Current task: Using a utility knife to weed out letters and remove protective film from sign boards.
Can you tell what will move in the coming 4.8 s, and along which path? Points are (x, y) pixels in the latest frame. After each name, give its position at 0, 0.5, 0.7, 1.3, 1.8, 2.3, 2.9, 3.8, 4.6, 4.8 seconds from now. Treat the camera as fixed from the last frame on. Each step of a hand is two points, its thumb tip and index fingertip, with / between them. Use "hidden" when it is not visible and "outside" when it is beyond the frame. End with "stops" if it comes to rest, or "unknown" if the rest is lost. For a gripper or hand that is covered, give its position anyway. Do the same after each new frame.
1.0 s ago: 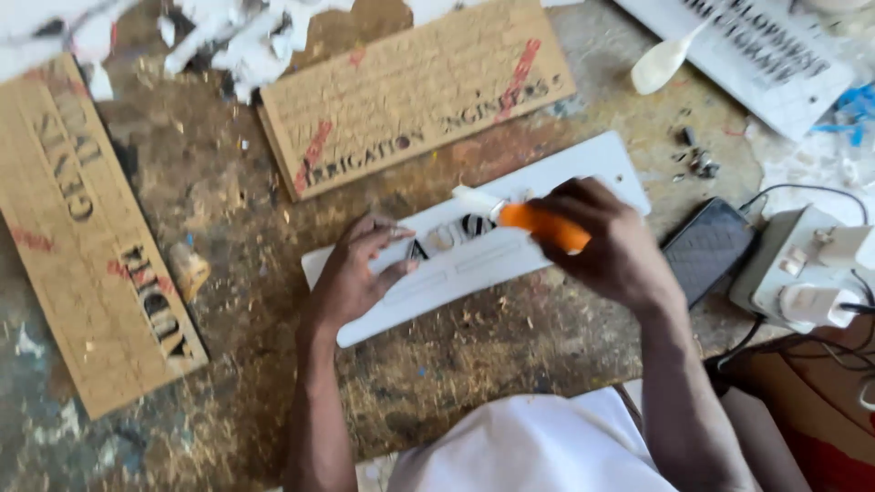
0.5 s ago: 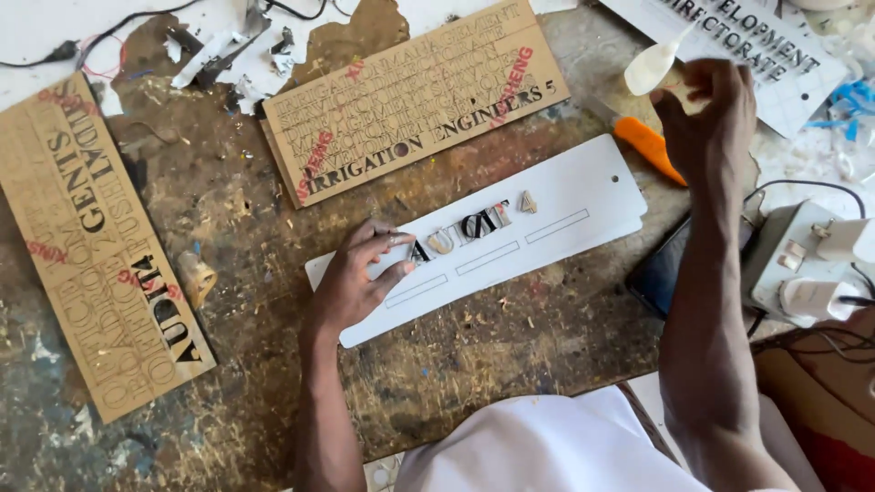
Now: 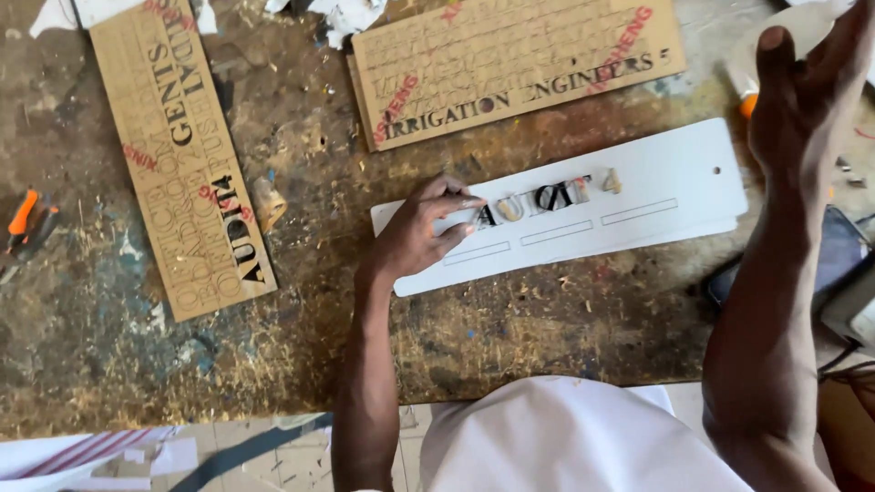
white glue squeeze bottle: (690, 91) (588, 129) (571, 157) (572, 210) (658, 93) stops
black cut-out letter A: (487, 217) (479, 208) (470, 198) (477, 192) (476, 165) stops
cut-out letter U: (510, 209) (510, 209) (510, 209) (510, 209) (510, 209) (511, 202) (433, 225) hidden hidden hidden
bunch of cut-out characters D, I, T, 4: (567, 194) (567, 194) (567, 194) (567, 194) (567, 194) (553, 191) (643, 179) stops
left hand: (471, 228)/(486, 202) (474, 226)/(477, 201) (466, 225)/(464, 197) (476, 214)/(478, 177) (471, 182)/(471, 145) (514, 210)/(508, 181) (444, 233)/(444, 204) (478, 233)/(470, 207) stops
right hand: (778, 21)/outside (568, 144)/(580, 95) (548, 175)/(549, 131) (538, 231)/(545, 202) (636, 113)/(657, 65) (529, 211)/(531, 192) (611, 182)/(610, 175) (491, 201)/(486, 205) (496, 201)/(488, 206) (490, 202)/(483, 199)

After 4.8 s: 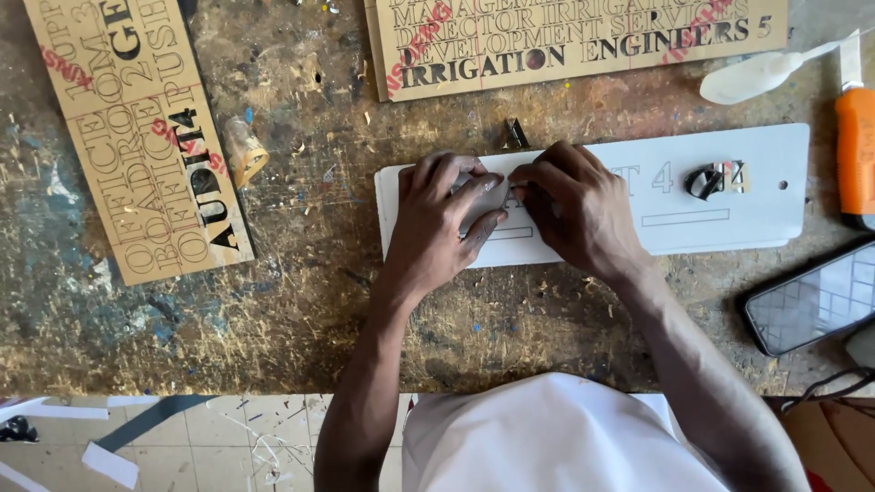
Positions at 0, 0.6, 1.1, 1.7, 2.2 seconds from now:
left hand: (501, 215)/(495, 187) (503, 215)/(501, 193) (517, 198)/(519, 175) stops
right hand: (523, 185)/(516, 181) (582, 216)/(572, 211) (572, 213)/(559, 202) (549, 171)/(538, 181) (555, 178)/(541, 185)

